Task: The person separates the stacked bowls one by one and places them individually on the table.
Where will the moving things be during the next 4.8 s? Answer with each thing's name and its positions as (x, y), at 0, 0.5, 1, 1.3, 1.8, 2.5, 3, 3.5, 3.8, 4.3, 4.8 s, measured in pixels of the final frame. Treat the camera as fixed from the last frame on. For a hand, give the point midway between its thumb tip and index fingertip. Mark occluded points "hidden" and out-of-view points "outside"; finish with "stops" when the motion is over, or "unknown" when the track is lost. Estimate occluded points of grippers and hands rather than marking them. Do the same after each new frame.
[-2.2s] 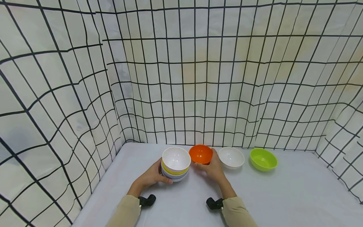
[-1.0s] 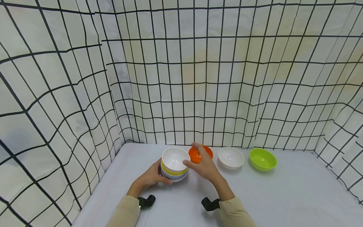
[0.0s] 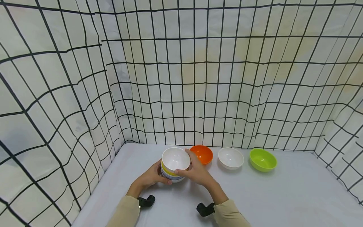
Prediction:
wide white bowl: (176, 160) (175, 160) (176, 160) (176, 158) (181, 153) (188, 149) (195, 148) (214, 146) (227, 154) (243, 166) (252, 176)
right hand: (173, 159) (171, 160) (170, 160) (170, 159) (175, 153) (183, 149) (190, 147) (209, 146) (221, 154) (238, 165) (245, 173)

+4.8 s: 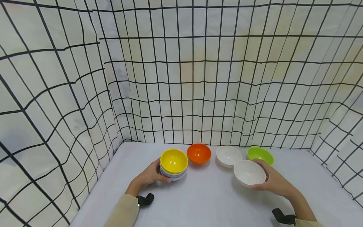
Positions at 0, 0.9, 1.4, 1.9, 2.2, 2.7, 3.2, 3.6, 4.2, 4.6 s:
wide white bowl: (250, 173) (267, 182) stops
right hand: (243, 171) (262, 178) (264, 177) (260, 177) (263, 177) (267, 179) (265, 168) (245, 158) (197, 152) (176, 151)

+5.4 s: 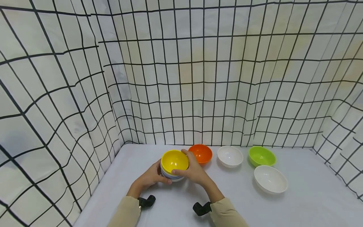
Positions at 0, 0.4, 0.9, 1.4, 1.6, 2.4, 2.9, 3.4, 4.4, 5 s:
yellow bowl: (175, 162) (174, 162) (174, 162) (174, 163) (174, 162) (173, 162) (173, 162) (173, 162) (174, 158) (182, 151)
right hand: (170, 159) (171, 160) (170, 161) (170, 159) (171, 158) (168, 162) (167, 162) (171, 157) (167, 158) (176, 150)

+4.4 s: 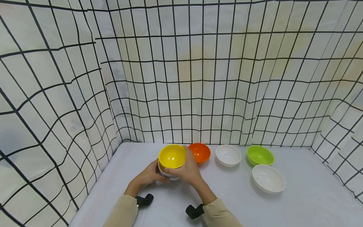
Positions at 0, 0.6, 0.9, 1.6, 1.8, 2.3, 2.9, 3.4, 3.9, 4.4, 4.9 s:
yellow bowl: (172, 157) (180, 150) (186, 149) (211, 160) (217, 166) (222, 174) (226, 179) (230, 179) (233, 179) stops
right hand: (165, 157) (174, 148) (181, 148) (205, 159) (210, 164) (216, 172) (220, 177) (224, 177) (227, 178) stops

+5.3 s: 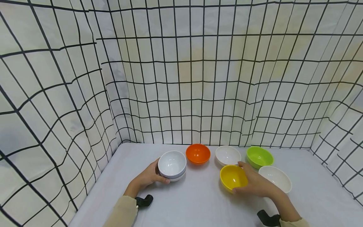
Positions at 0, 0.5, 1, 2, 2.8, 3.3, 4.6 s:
right hand: (227, 174) (218, 168) (193, 164) (170, 165) (167, 165) (167, 164) (169, 159)

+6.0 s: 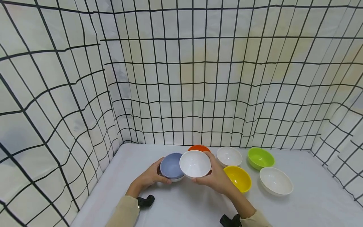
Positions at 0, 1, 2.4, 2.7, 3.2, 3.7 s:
bluish white bowl: (195, 165) (198, 180) stops
right hand: (189, 164) (193, 180) (194, 178) (194, 178) (193, 177) (193, 176)

